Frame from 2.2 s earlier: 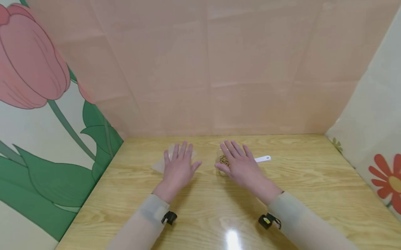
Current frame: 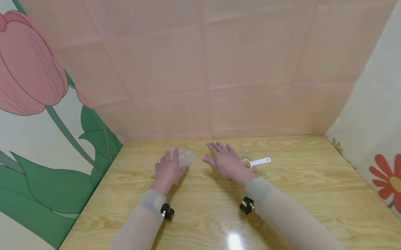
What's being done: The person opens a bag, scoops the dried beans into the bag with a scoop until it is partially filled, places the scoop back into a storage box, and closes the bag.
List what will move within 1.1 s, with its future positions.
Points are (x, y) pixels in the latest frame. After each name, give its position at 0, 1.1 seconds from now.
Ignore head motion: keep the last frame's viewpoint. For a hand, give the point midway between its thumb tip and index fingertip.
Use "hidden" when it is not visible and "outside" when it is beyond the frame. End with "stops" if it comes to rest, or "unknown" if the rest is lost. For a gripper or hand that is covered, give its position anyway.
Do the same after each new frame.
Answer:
clear plastic zip bag: (179, 159) (188, 164)

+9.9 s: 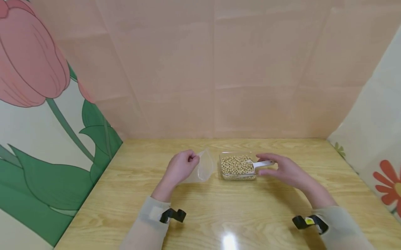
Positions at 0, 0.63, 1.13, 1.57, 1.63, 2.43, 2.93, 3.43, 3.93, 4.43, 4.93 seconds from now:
white plastic scoop: (254, 165) (254, 165) (256, 162) (257, 156) (257, 156) (257, 157) (251, 161) (249, 162) (251, 162) (252, 159) (252, 156)
right hand: (265, 164) (266, 167) (268, 161) (270, 155) (271, 154) (270, 155) (263, 162) (261, 163) (265, 162) (268, 159) (268, 156)

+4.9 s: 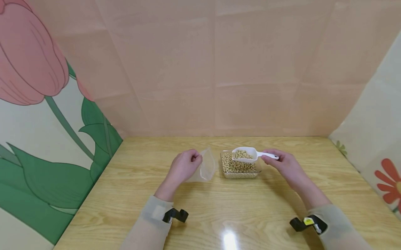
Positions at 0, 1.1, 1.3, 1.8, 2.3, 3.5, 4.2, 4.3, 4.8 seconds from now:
white plastic scoop: (253, 155) (240, 154) (234, 154) (225, 156) (222, 159) (222, 159) (251, 150) (254, 152) (264, 154)
right hand: (270, 155) (257, 154) (251, 154) (241, 156) (236, 159) (238, 159) (268, 151) (270, 152) (280, 154)

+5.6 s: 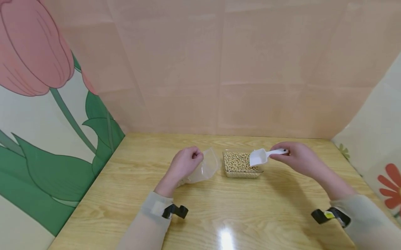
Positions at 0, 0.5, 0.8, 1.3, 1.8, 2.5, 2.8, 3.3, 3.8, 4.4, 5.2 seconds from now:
white plastic scoop: (264, 156) (258, 159) (256, 162) (253, 165) (253, 165) (255, 161) (255, 159) (256, 157) (248, 156) (235, 159) (228, 161)
right hand: (278, 154) (271, 158) (269, 162) (265, 167) (267, 165) (271, 162) (271, 160) (271, 160) (264, 158) (251, 159) (243, 161)

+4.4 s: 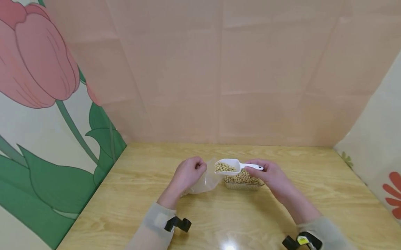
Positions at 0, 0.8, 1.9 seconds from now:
white plastic scoop: (236, 167) (230, 169) (229, 169)
right hand: (252, 167) (245, 169) (244, 169)

